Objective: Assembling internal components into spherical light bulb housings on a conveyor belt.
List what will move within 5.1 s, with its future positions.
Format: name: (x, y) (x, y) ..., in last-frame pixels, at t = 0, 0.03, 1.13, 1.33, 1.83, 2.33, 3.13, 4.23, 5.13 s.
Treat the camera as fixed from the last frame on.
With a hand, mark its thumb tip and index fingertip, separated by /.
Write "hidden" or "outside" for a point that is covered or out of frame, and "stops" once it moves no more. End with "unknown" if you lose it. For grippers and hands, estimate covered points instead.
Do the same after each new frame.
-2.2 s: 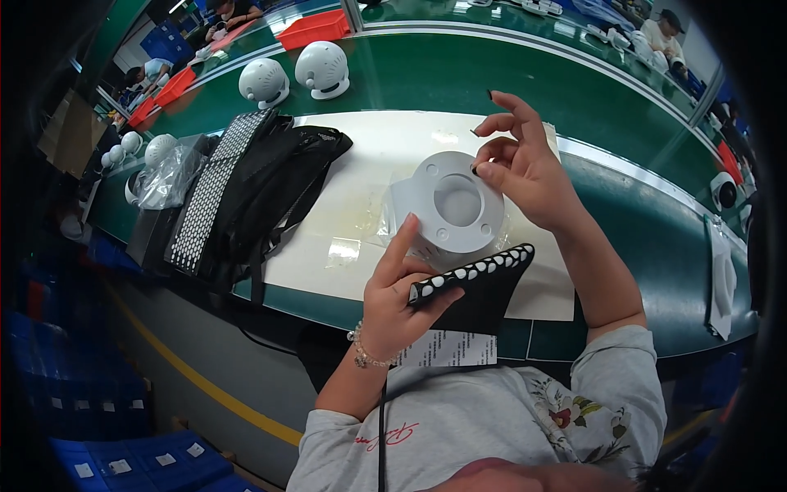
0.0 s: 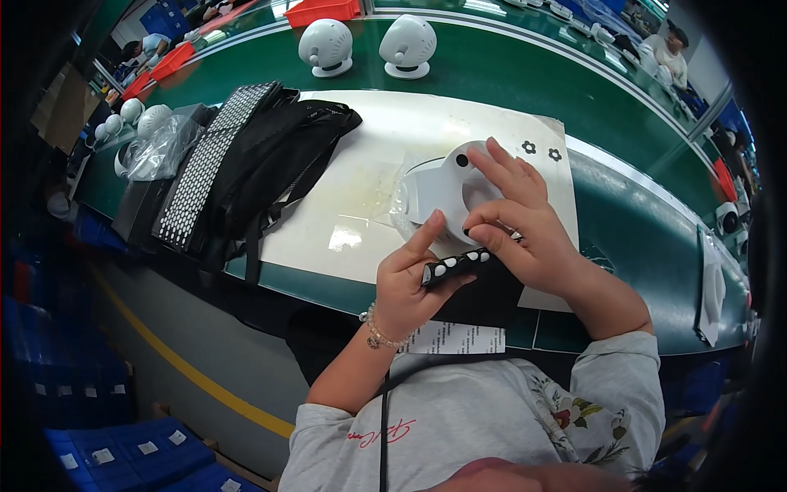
black adhesive pad sheet: (473, 287) (473, 287) (480, 283) (485, 277) (483, 286) (487, 285) (484, 286) (456, 282) (476, 293)
white spherical housing with base: (453, 197) (452, 197) (472, 194) (470, 194) (549, 94) (618, 109) (684, 158) stops
white spherical housing with base: (407, 46) (407, 46) (407, 46) (407, 46) (407, 46) (407, 46) (515, 82) (473, 193) (473, 193)
left hand: (464, 277)/(457, 259) (464, 277)/(456, 260) (463, 274)/(449, 266) (462, 274)/(450, 264) (463, 282)/(444, 273) (462, 284)/(446, 274) (459, 284)/(456, 263) (422, 283)/(409, 273) (454, 297)/(435, 291)
right hand: (479, 235)/(477, 227) (481, 237)/(477, 226) (512, 262)/(517, 215) (519, 177)/(511, 132) (552, 102)/(555, 93) (576, 116)/(579, 123) (529, 70)/(533, 65) (519, 257)/(521, 232) (499, 278)/(511, 238)

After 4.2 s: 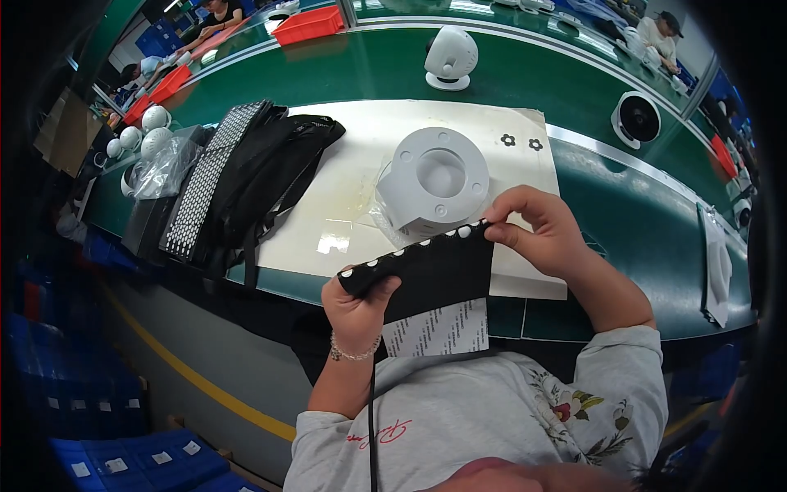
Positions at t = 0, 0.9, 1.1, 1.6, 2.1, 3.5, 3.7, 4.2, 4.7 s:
black adhesive pad sheet: (430, 273) (448, 282) (449, 282) (468, 275) (466, 276) (458, 279) (458, 283) (460, 276) (466, 273)
left hand: (398, 276)/(385, 267) (434, 289)/(414, 284) (433, 288)/(416, 283) (445, 274)/(429, 262) (442, 276)/(427, 264) (439, 272)/(430, 251) (439, 273)/(432, 252) (438, 274)/(428, 258) (436, 274)/(420, 268)
right hand: (492, 245)/(491, 220) (470, 266)/(463, 222) (472, 260)/(462, 205) (457, 137)/(451, 61) (470, 165)/(444, 98) (468, 242)/(464, 224) (459, 258)/(454, 236) (490, 206)/(491, 202) (434, 171)/(426, 142)

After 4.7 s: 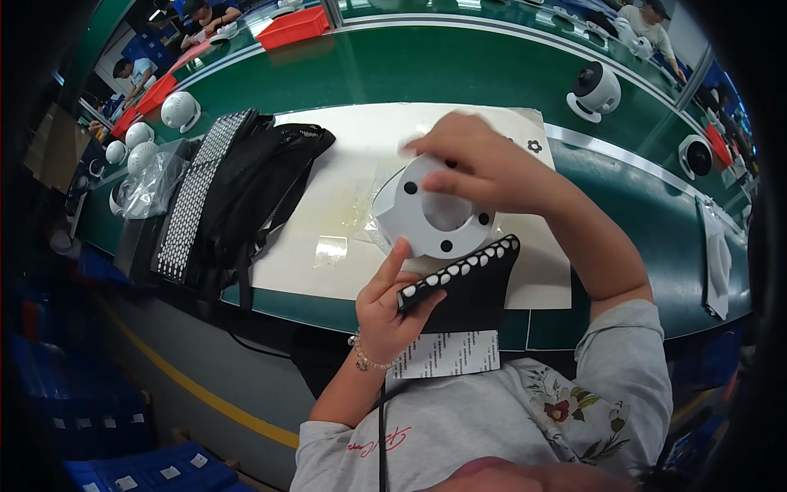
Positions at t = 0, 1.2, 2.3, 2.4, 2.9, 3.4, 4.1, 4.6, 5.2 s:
black adhesive pad sheet: (467, 289) (455, 291) (437, 304) (433, 301) (437, 294) (441, 304) (459, 289) stops
white spherical housing with base: (435, 207) (660, 145) stops
white spherical housing with base: (595, 91) (623, 99) (434, 210) stops
left hand: (436, 292)/(419, 287) (426, 305)/(406, 296) (409, 305)/(391, 294) (403, 301)/(388, 295) (408, 299)/(397, 290) (422, 301)/(406, 303) (435, 292)/(415, 286) stops
right hand: (432, 187)/(421, 154) (590, 116)/(603, 112) (487, 282)/(487, 249) (482, 279)/(481, 258) (485, 261)/(496, 246) (479, 273)/(489, 267) (458, 184)/(452, 110) (462, 161)/(465, 76) (460, 155)/(470, 72)

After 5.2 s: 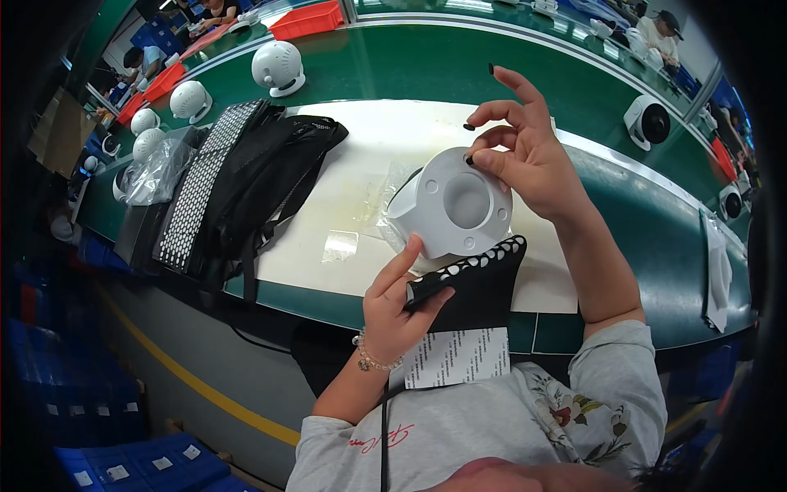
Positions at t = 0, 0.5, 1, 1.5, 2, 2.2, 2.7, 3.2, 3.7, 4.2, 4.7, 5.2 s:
white spherical housing with base: (453, 205) (450, 206) (444, 208) (447, 205) (448, 206) (448, 206) (448, 206) (450, 205) (452, 206) (453, 207) (455, 211) (576, 83)
left hand: (446, 291)/(427, 285) (445, 290)/(429, 279) (448, 291)/(428, 282) (447, 289)/(435, 276) (444, 289)/(430, 273) (445, 290)/(431, 271) (444, 289)/(433, 270) (442, 289)/(434, 270) (440, 286)/(432, 267) (443, 285)/(430, 270) stops
right hand: (481, 153)/(493, 72) (480, 183)/(469, 112) (443, 185)/(435, 129) (470, 233)/(468, 197) (478, 246)/(481, 238) (481, 242)/(480, 238) (481, 261)/(486, 239) (505, 218)/(511, 211) (508, 228)/(507, 215) (505, 243)/(504, 220) (444, 196)/(437, 166) (557, 101)/(561, 100)

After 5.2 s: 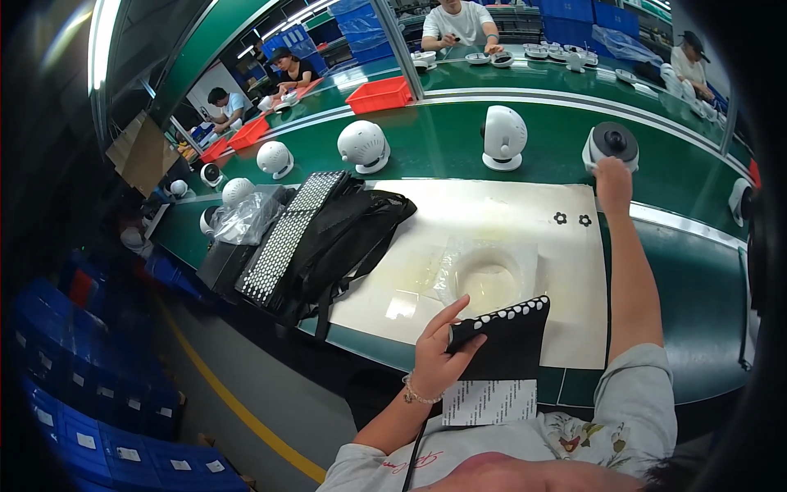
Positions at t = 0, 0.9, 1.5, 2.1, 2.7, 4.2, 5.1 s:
black adhesive pad sheet: (502, 341) (504, 340) (494, 347) (491, 347) (496, 341) (505, 314) (487, 348)
white spherical housing with base: (611, 148) (699, 199) stops
white spherical housing with base: (503, 137) (503, 137) (523, 139) (555, 135) (483, 204) (488, 270) (488, 270)
left hand: (479, 338)/(472, 326) (474, 336)/(465, 311) (465, 340)/(452, 322) (456, 337)/(441, 321) (471, 345)/(457, 319) (438, 336)/(436, 333) (481, 351)/(465, 352)
right hand: (596, 169)/(599, 167) (511, 192)/(510, 191) (522, 182)/(529, 170) (547, 173)/(554, 159) (526, 166)/(519, 146) (446, 348)/(445, 338) (487, 343)/(486, 329)

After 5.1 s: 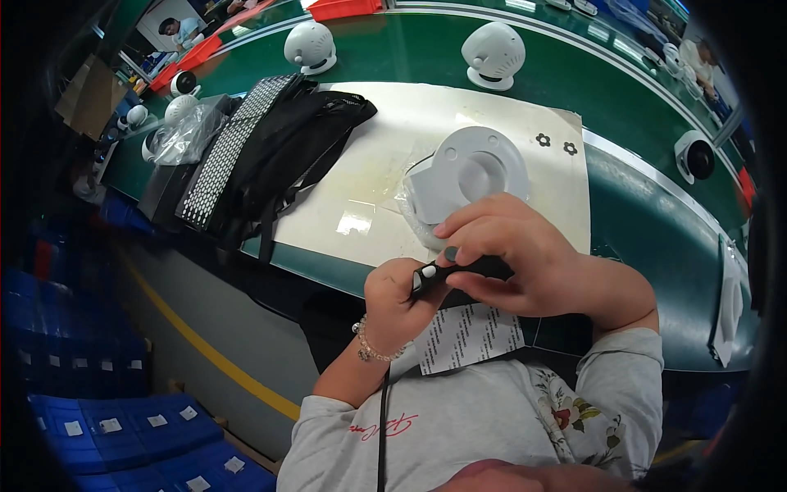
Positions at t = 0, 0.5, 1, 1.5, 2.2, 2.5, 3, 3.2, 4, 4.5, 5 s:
black adhesive pad sheet: (461, 277) (467, 282) (469, 266) (482, 270) (488, 270) (488, 269) (485, 271) (483, 270) (476, 275) (487, 264) (486, 264)
left hand: (450, 279)/(432, 279) (444, 292)/(448, 274) (448, 283)/(428, 278) (454, 283)/(443, 271) (459, 272)/(447, 259) (459, 270)/(443, 261) (461, 272)/(446, 263) (460, 269)/(450, 258) (463, 269)/(457, 249) (459, 266)/(449, 251) (458, 268)/(448, 253)
right hand: (463, 273)/(468, 255) (470, 290)/(458, 252) (493, 253)/(508, 204) (514, 219)/(530, 164) (498, 166)/(505, 102) (464, 158)/(458, 92) (489, 216)/(493, 206) (483, 226)/(490, 222) (485, 257)/(482, 242) (521, 207)/(524, 201) (521, 208)/(523, 202)

